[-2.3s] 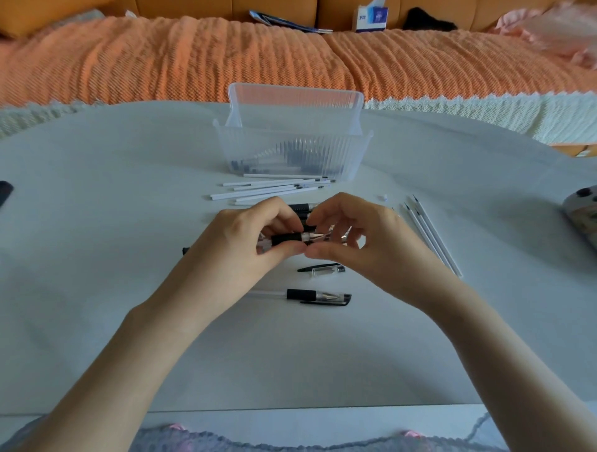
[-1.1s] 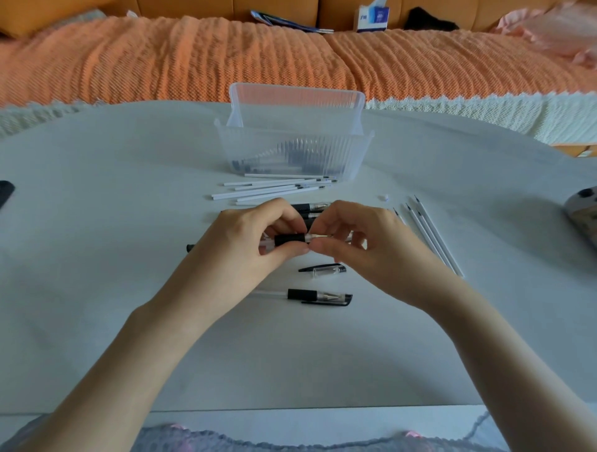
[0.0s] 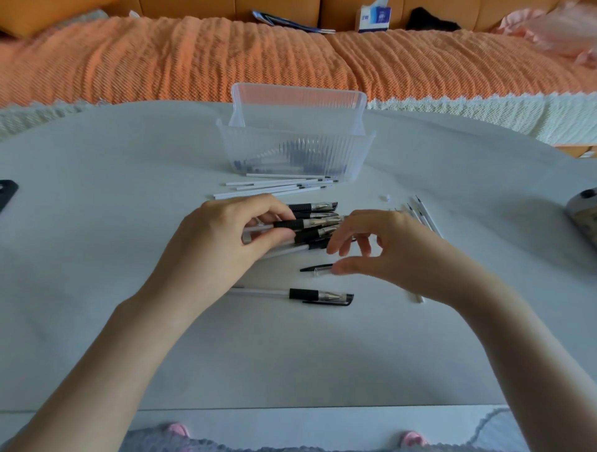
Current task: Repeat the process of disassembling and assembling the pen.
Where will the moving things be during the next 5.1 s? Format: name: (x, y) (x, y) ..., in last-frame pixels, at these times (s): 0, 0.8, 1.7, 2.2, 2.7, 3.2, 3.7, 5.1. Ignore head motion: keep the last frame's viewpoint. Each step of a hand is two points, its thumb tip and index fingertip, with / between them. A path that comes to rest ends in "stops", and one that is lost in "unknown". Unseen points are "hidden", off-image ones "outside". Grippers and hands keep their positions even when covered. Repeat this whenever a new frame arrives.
clear gel pen with black grip: (261, 227) (261, 229) (273, 238) (260, 202) (288, 113) hidden hidden hidden
clear pen cap with black clip: (323, 269) (340, 227) (323, 234) (310, 193) (327, 114) hidden hidden hidden
clear gel pen with black grip: (293, 250) (293, 250) (293, 250) (293, 250) (301, 253) (304, 257) (300, 238) (286, 243)
clear pen cap with black clip: hidden (335, 240) (335, 240) (335, 240) (348, 246) (349, 246) (353, 229) (344, 234)
left hand: (296, 233)/(294, 219) (296, 232)/(297, 216) (301, 243)/(305, 214) (277, 206)/(285, 193) (300, 116)/(310, 108) (310, 110)/(319, 115) (316, 243)/(324, 229) (330, 235)/(325, 242)
right hand: (328, 269)/(329, 257) (345, 228)/(343, 231) (326, 233)/(322, 234) (335, 242)/(332, 232) (329, 250)/(328, 239) (328, 250)/(328, 240) (331, 237)/(331, 223) (325, 245)/(322, 237)

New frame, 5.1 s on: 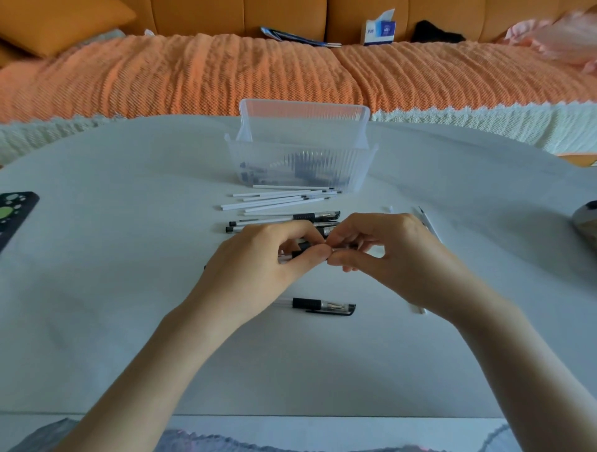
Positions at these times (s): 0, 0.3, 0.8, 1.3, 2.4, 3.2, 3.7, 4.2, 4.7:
clear gel pen with black grip: (287, 255) (287, 252) (287, 260) (268, 260) (276, 260) (276, 258) (269, 254) (274, 259) (274, 257)
clear pen cap with black clip: (345, 246) (347, 246) (345, 246) (351, 244) (335, 268) stops
left hand: (332, 247)/(327, 253) (326, 244)/(324, 252) (330, 249)/(324, 255) (321, 243)/(329, 251) (319, 266)/(316, 254) (324, 266)/(311, 247) (316, 258)/(305, 247) (319, 270)/(310, 247) (317, 255)/(309, 254)
right hand: (328, 256)/(325, 248) (329, 252)/(328, 246) (331, 255)/(329, 260) (340, 252)/(337, 252) (322, 258)/(317, 253) (325, 259)/(325, 254) (320, 255)/(321, 249) (328, 263)/(330, 256) (331, 260)/(333, 252)

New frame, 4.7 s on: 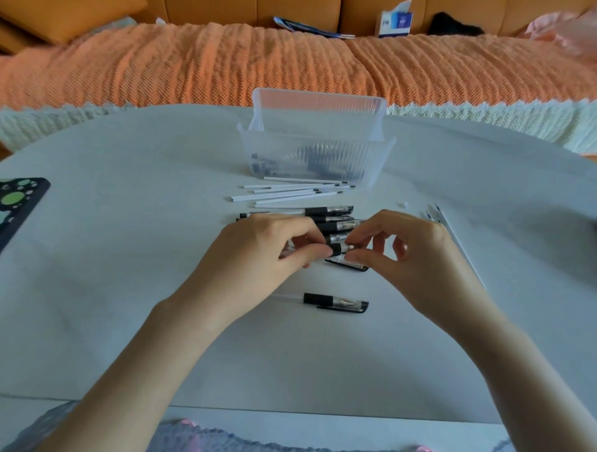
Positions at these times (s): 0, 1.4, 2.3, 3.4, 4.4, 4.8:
clear gel pen with black grip: (287, 250) (256, 240) (267, 247) (263, 247) (246, 223) (240, 222)
silver cone pen tip: (352, 247) (340, 274) (349, 270) stops
white pen refill: hidden hidden (435, 213) (306, 188) hidden hidden
left hand: (331, 250)/(322, 249) (304, 224)/(301, 226) (322, 239)/(319, 239) (320, 237)/(317, 238) (278, 208)/(280, 211) (271, 204)/(273, 204)
right hand: (345, 255)/(347, 247) (329, 283)/(330, 272) (474, 159)/(458, 172) (360, 183)/(347, 179) (388, 218)/(383, 220) (393, 223)/(388, 225)

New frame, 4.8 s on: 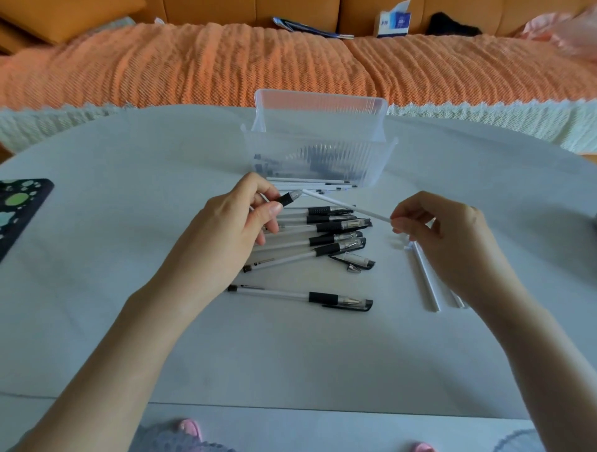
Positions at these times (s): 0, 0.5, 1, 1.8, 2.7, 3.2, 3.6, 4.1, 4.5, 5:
clear gel pen with black grip: (246, 222) (248, 223) (247, 223) (273, 243) (269, 259) (262, 249) stops
clear pen cap with black clip: (354, 261) (354, 261) (354, 261) (354, 261) (354, 261) (354, 261) (354, 261) (354, 261) (347, 266) (334, 260)
white pen refill: (350, 206) (350, 206) (350, 207) (309, 236) hidden hidden hidden hidden hidden hidden
left hand: (276, 204)/(278, 204) (280, 206)/(282, 205) (279, 206)/(279, 204) (313, 243)/(321, 230) (343, 251)/(329, 244) (327, 241)/(320, 244) (325, 247)/(322, 241) (323, 247)/(322, 239) (319, 246)/(322, 238) (316, 246)/(321, 239)
right hand: (396, 222)/(391, 224) (399, 221)/(394, 224) (399, 221)/(395, 224) (356, 236)/(349, 219) (340, 245)/(342, 249) (399, 241)/(398, 242) (402, 239)/(393, 235) (350, 268)/(351, 264) (345, 268)/(345, 265) (340, 269)/(340, 262)

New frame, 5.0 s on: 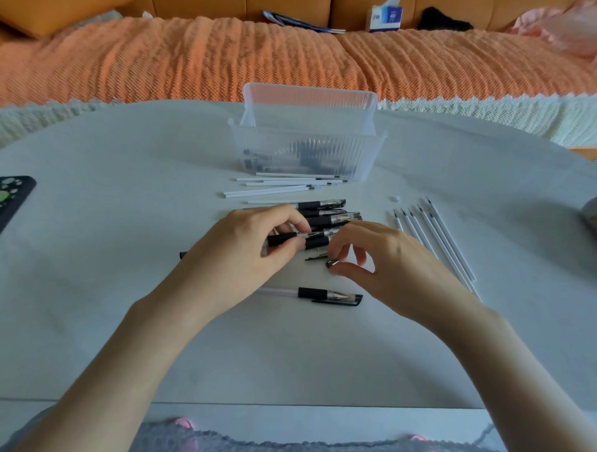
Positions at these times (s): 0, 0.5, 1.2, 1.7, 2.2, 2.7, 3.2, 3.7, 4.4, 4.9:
clear gel pen with black grip: (251, 243) (254, 246) (258, 249) (267, 254) (265, 250) (268, 249) (267, 249) (267, 248) (262, 231) (267, 235)
clear pen cap with black clip: (323, 256) (323, 256) (323, 256) hidden hidden hidden hidden hidden (338, 241) (342, 230)
silver cone pen tip: (332, 263) (334, 245) (338, 239) (326, 248) (323, 245) (327, 247) (327, 246) (323, 245) (322, 226) (327, 234)
left hand: (305, 241)/(310, 234) (306, 245)/(305, 237) (310, 250)/(310, 241) (319, 259)/(313, 243) (318, 256)/(313, 242) (322, 257)/(316, 243) (319, 257)/(315, 240) (318, 256)/(314, 240) (297, 235)/(297, 224) (307, 242)/(306, 229)
right hand: (329, 264)/(330, 257) (337, 251)/(335, 249) (340, 241)/(341, 238) (318, 241)/(317, 249) (318, 241)/(322, 238) (323, 235)/(326, 256) (323, 227)/(324, 250) (320, 241)/(324, 248) (338, 243)/(337, 241) (347, 232)/(344, 229)

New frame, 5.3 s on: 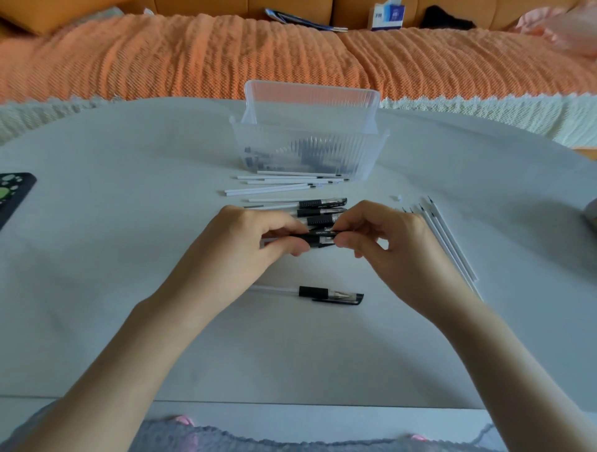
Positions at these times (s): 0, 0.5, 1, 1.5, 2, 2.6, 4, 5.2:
clear gel pen with black grip: (282, 240) (280, 245) (276, 241) (273, 211) (308, 106) hidden hidden hidden
clear pen cap with black clip: (328, 238) (325, 243) (320, 239) (321, 205) (355, 111) hidden hidden hidden
clear gel pen with black grip: (295, 247) (295, 247) (295, 247) (295, 247) (302, 244) (304, 241) (290, 260) (290, 251)
left hand: (305, 248)/(312, 243) (307, 249)/(314, 242) (301, 244)/(308, 243) (292, 211)/(294, 202) (327, 116)/(333, 102) (320, 109)/(324, 112) (327, 261)/(331, 264) (340, 242)/(335, 232)
right hand: (335, 237)/(333, 236) (333, 242)/(330, 242) (329, 238)/(325, 236) (338, 250)/(335, 234) (340, 238)/(340, 235) (344, 234)/(340, 230) (329, 253)/(326, 260) (340, 248)/(341, 242)

